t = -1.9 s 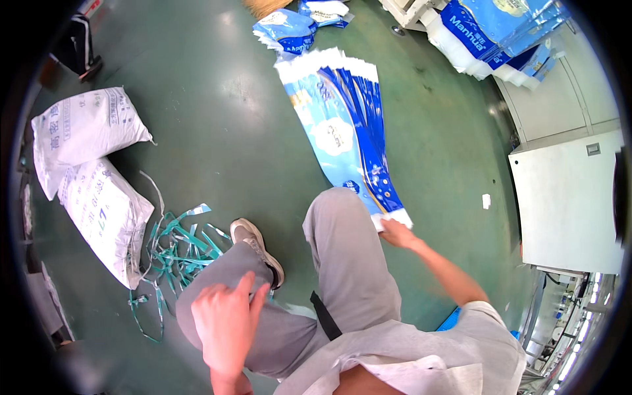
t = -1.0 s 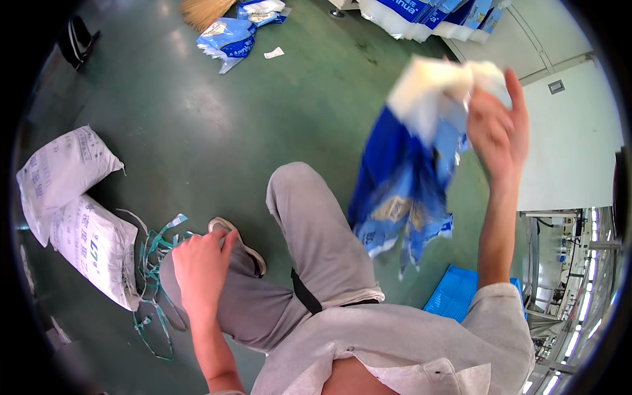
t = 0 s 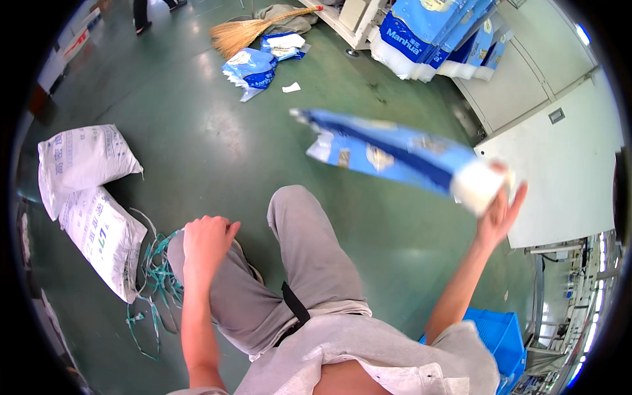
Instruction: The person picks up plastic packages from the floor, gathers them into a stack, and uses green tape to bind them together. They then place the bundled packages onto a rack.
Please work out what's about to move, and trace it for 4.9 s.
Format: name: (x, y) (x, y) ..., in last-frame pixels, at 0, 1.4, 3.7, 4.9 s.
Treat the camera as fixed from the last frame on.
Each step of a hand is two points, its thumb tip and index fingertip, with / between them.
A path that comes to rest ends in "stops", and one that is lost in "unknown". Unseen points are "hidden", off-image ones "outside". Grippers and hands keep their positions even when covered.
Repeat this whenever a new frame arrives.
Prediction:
stack of blue and white plastic packages: (400, 155) (329, 166) hidden (345, 89)
left hand: (236, 224)/(225, 233) (230, 255)/(217, 270) (255, 270)/(246, 266) (195, 305)/(211, 314)
right hand: (524, 189)/(503, 161) (363, 231)/(358, 245) (393, 88)/(404, 71) outside/(468, 25)

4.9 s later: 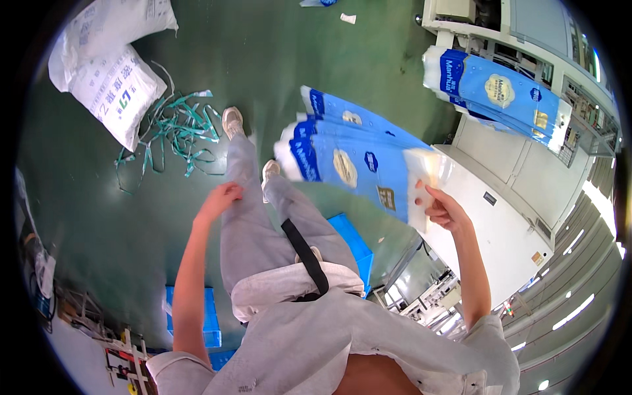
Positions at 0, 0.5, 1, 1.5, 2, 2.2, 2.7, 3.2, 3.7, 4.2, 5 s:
stack of blue and white plastic packages: (361, 163) (362, 179) (404, 150) (418, 143) (446, 109) (458, 99) (471, 87) (481, 97) (490, 104) (494, 102) (497, 86)
left hand: (238, 188)/(240, 190) (222, 180)/(224, 184) (439, 194)/(455, 177) (465, 153)/(472, 154) (509, 124)/(512, 124) (514, 110)/(517, 112) (526, 103)/(530, 104) (541, 108)/(544, 109) (546, 109)/(550, 110) (545, 110)/(550, 113) (545, 91)/(548, 87)
right hand: (428, 186)/(420, 188) (407, 257)/(402, 253) (426, 201)/(430, 182) (465, 167)/(471, 162) (518, 142)/(512, 134) (521, 138)/(525, 136) (524, 117)/(532, 116) (543, 130)/(547, 129) (544, 130)/(547, 132) (543, 132)/(547, 131) (532, 149)/(538, 151)

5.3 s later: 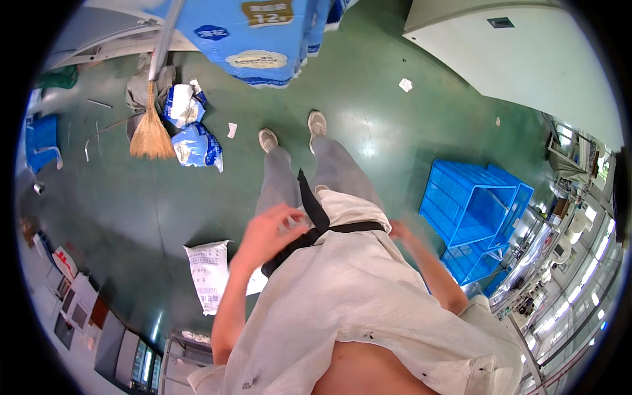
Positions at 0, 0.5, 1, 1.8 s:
left hand: (302, 230)/(298, 219) (351, 247)/(340, 229) (362, 304)/(350, 295) (388, 296)/(386, 296)
right hand: (385, 225)/(381, 225) (413, 223)/(404, 224) (404, 169)/(404, 180) (385, 245)/(388, 231)

